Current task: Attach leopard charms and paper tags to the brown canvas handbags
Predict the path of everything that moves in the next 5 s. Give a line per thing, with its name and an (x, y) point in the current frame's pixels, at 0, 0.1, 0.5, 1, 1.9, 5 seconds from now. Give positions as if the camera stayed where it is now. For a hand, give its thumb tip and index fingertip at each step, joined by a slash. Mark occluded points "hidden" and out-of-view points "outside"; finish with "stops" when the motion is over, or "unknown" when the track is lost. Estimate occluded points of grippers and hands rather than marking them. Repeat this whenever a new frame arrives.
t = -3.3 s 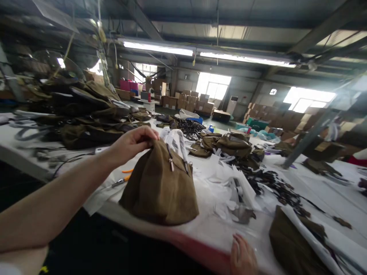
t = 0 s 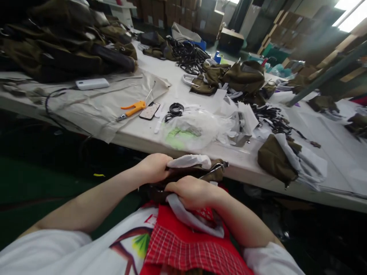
brown canvas handbag with white-wrapped handles: (186, 177) (177, 174) (175, 175) (174, 172) (168, 181) hidden
right hand: (176, 199)/(167, 199) (167, 196)/(159, 195) (170, 169)/(169, 170) (168, 176)/(165, 176) (183, 135)/(184, 133) unknown

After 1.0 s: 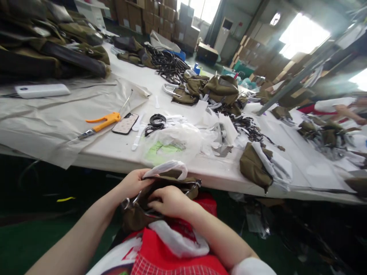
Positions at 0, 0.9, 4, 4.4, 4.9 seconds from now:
brown canvas handbag with white-wrapped handles: (158, 200) (151, 213) hidden (166, 204) (161, 207)
left hand: (160, 180)/(160, 179) (151, 189)/(157, 190) unknown
right hand: (150, 207)/(147, 206) (166, 150)/(168, 147) unknown

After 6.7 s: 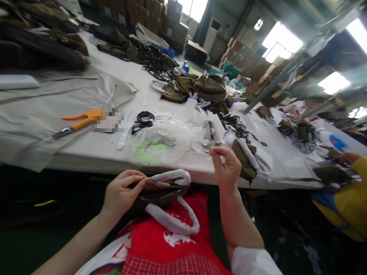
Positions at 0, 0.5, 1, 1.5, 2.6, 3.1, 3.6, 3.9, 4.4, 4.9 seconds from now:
brown canvas handbag with white-wrapped handles: (161, 195) (140, 202) (139, 202) (137, 203) (126, 202) (128, 198) (133, 198) (138, 195) (144, 200) (143, 200)
coiled black shoulder strap: (145, 119) (145, 119) (145, 119) (145, 119) (145, 119) (145, 119) (140, 106) (156, 155) (161, 169) (162, 169)
thin white tag string: (211, 150) (142, 185) (145, 182) (145, 183) (134, 183) (139, 174) (139, 176) (141, 192) (152, 182) (149, 184)
left hand: (147, 179)/(146, 181) (145, 178)/(145, 187) (147, 179)/(146, 188) (147, 179)/(146, 188) (133, 179)/(132, 185) (133, 132)/(132, 131) (136, 112)/(135, 112) (151, 152)/(148, 160) (148, 181)/(155, 175) (145, 184)/(152, 177)
right hand: (211, 153)/(211, 152) (147, 203)/(141, 184) (149, 193)/(145, 179) (149, 191)/(147, 178) (140, 194)/(137, 192) (140, 187)/(143, 194) (143, 190)/(144, 196) (145, 201)/(144, 208) (156, 190)/(156, 197) (152, 190)/(154, 196)

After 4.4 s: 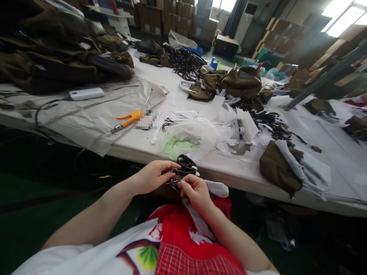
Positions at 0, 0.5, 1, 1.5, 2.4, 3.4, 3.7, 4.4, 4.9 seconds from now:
brown canvas handbag with white-wrapped handles: (171, 189) (170, 189) (170, 184) (170, 187) (171, 187) (171, 185) (175, 178) (177, 185) (172, 188)
coiled black shoulder strap: (186, 164) (186, 164) (183, 162) (184, 163) (183, 163) (184, 162) (184, 158) (180, 146) (178, 174)
thin white tag string: (178, 175) (175, 176) (176, 166) (176, 172) (177, 175) (175, 173) hidden hidden hidden
left hand: (175, 173)/(181, 169) (172, 176)/(178, 170) (170, 161)/(172, 160) (176, 169)/(174, 170) (176, 175)/(175, 180) (175, 167)/(172, 174) (171, 155)/(165, 162) (177, 146)/(175, 154) (168, 180)/(167, 182)
right hand: (181, 183)/(181, 189) (178, 182)/(179, 188) (185, 175)/(186, 170) (184, 173)/(181, 170) (177, 177)/(180, 179) (178, 179)/(178, 179) (200, 195)/(199, 185) (200, 192)/(197, 186) (182, 183)/(180, 185)

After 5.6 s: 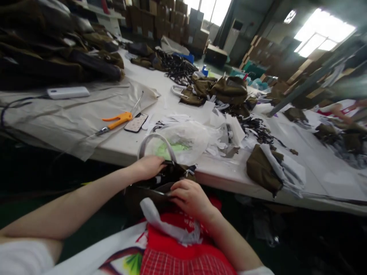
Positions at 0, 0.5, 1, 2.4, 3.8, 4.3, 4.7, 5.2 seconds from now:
brown canvas handbag with white-wrapped handles: (158, 191) (157, 193) (152, 190) (150, 181) (158, 185) stops
leopard charm with black cord: (158, 126) (158, 126) (158, 126) (186, 179) (183, 181) (181, 180) (181, 179) (181, 173)
left hand: (166, 168)/(162, 170) (164, 190)/(163, 188) (148, 129)/(149, 130) (180, 183)/(174, 190) (183, 178)/(180, 185) (182, 174)/(179, 180) (183, 176)/(180, 180) (175, 172)/(181, 167)
right hand: (169, 201)/(168, 201) (169, 204)/(167, 204) (171, 179)/(169, 177) (188, 174)/(183, 170) (192, 176)/(192, 173) (191, 174)/(190, 171) (183, 183)/(183, 180) (183, 182)/(182, 184)

